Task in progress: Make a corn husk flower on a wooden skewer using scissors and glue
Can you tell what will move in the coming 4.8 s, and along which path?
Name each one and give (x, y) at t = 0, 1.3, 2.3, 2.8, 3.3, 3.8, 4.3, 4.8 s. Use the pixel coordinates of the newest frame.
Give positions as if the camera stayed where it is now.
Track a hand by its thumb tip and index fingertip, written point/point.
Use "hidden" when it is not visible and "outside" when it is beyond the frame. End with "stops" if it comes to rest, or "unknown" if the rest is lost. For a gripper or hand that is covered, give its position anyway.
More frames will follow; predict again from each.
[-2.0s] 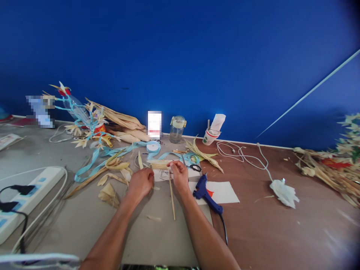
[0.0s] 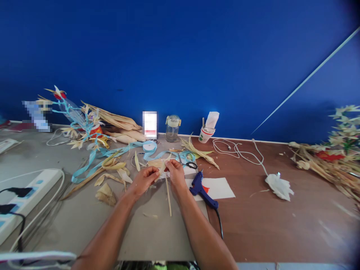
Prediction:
small pale corn husk piece: (160, 168) (157, 169) (162, 177) (150, 165) (144, 160) (158, 165) (158, 165) (156, 157)
left hand: (161, 172)/(158, 177) (158, 168)/(155, 173) (163, 176)/(158, 180) (150, 164)/(148, 169) (146, 161)/(146, 166) (159, 169)/(156, 166) (156, 169)/(154, 174) (148, 163)/(147, 167)
right hand: (166, 161)/(167, 168) (159, 165)/(162, 171) (169, 161)/(171, 166) (178, 159)/(178, 163) (171, 162)/(169, 161) (160, 166)/(162, 172) (165, 163)/(167, 169) (177, 160)/(175, 160)

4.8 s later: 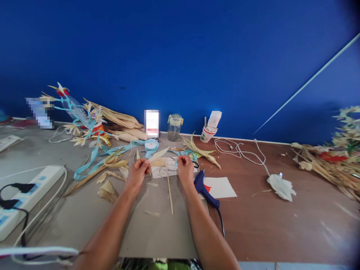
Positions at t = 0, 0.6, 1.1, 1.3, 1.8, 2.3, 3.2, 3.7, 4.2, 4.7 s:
small pale corn husk piece: (158, 155) (158, 155) (157, 156) (157, 156) (157, 157) (156, 152) (159, 155) (161, 162) (159, 162) (154, 155)
black-handled scissors: (195, 164) (195, 164) (182, 167) (182, 166) (182, 164) (180, 162) (173, 157) (176, 157) (174, 159) (174, 160)
left hand: (151, 161)/(149, 165) (150, 161)/(148, 165) (150, 162)/(149, 166) (150, 162)/(149, 166) (151, 162)/(148, 167) (148, 161)/(146, 163) (152, 161)/(150, 165) (159, 167)/(159, 168) (159, 167)/(156, 172) (152, 162)/(149, 165)
right hand: (179, 159)/(177, 158) (182, 161)/(183, 159) (182, 172)/(186, 165) (184, 171)/(185, 165) (188, 169)/(187, 166) (180, 164)/(179, 160) (167, 162)/(170, 157) (168, 161)/(174, 155) (167, 162)/(173, 156) (168, 162)/(171, 157)

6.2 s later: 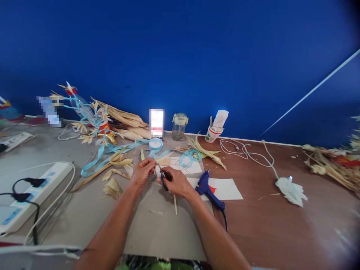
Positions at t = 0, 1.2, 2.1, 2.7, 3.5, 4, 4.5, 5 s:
small pale corn husk piece: (158, 167) (157, 169) (163, 163) stops
black-handled scissors: (162, 174) (162, 174) (174, 163) (176, 161) (182, 159) (179, 160) (178, 160) (175, 162)
left hand: (157, 162)/(155, 166) (156, 164)/(154, 168) (160, 164)/(160, 167) (166, 168)/(165, 164) (158, 161)/(158, 163) (163, 167)/(162, 170) (165, 165)/(164, 169) (166, 168)/(164, 172)
right hand: (160, 179)/(159, 174) (160, 179)/(160, 178) (167, 169)/(170, 161) (170, 166)/(174, 158) (175, 163)/(181, 155) (172, 164)/(178, 156) (170, 166)/(176, 157) (168, 167)/(173, 158)

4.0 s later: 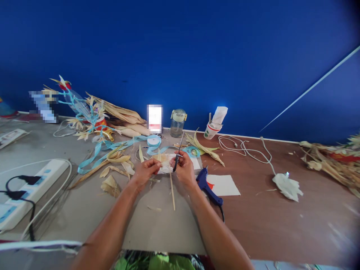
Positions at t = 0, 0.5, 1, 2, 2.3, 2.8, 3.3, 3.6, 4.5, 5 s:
small pale corn husk piece: (163, 160) (163, 159) (163, 159) (162, 159) (161, 159) (163, 159) (161, 157) (154, 161) (154, 162) (162, 159)
black-handled scissors: (177, 157) (176, 157) (173, 158) (171, 159) (169, 161) (175, 157) (171, 160) (157, 170) (158, 171) (175, 159)
left hand: (161, 163)/(160, 167) (163, 162)/(163, 166) (164, 165)/(162, 169) (160, 161)/(159, 165) (161, 161)/(160, 164) (161, 161)/(159, 165) (157, 158)/(156, 162) (154, 157)/(151, 160) (154, 157)/(151, 160) (161, 162)/(160, 166)
right hand: (170, 161)/(176, 153) (168, 163)/(174, 154) (166, 163)/(171, 155) (165, 164)/(170, 156) (162, 166)/(168, 156) (169, 162)/(174, 155) (165, 163)/(169, 157) (154, 175)/(156, 168) (155, 174)/(156, 167) (167, 163)/(173, 155)

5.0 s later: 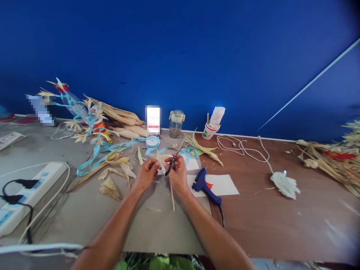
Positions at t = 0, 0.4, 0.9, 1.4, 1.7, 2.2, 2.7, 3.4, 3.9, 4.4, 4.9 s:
small pale corn husk piece: (160, 160) (162, 159) (161, 160) (161, 161) (161, 161) (161, 161) (155, 163) (150, 163) stops
black-handled scissors: (173, 160) (175, 158) (184, 156) (175, 160) (173, 160) (172, 161) (162, 169) (155, 173) stops
left hand: (160, 163)/(159, 168) (163, 167)/(161, 166) (160, 162)/(159, 163) (161, 163)/(158, 164) (161, 165)/(159, 166) (160, 163)/(158, 164) (153, 159)/(151, 160) (152, 159)/(148, 159) (151, 159)/(148, 159) stops
right hand: (165, 164)/(172, 156) (170, 161)/(175, 154) (177, 158)/(183, 154) (167, 163)/(173, 158) (165, 165)/(172, 157) (165, 164)/(170, 157) (155, 174)/(159, 166) (153, 181)/(153, 172) (153, 179)/(153, 175) stops

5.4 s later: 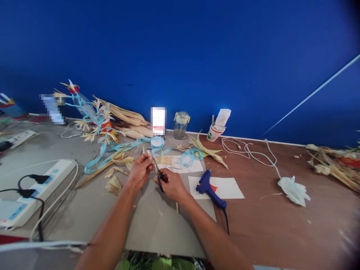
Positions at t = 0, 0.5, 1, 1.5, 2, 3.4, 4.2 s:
black-handled scissors: (159, 173) (162, 172) (160, 173) (159, 173) (166, 170) (161, 172) (158, 175)
right hand: (157, 180)/(156, 176) (159, 178)/(159, 174) (157, 178)/(157, 174) (157, 179)/(156, 175) (161, 171)/(162, 170) (158, 177)/(158, 172) (155, 181)/(156, 176)

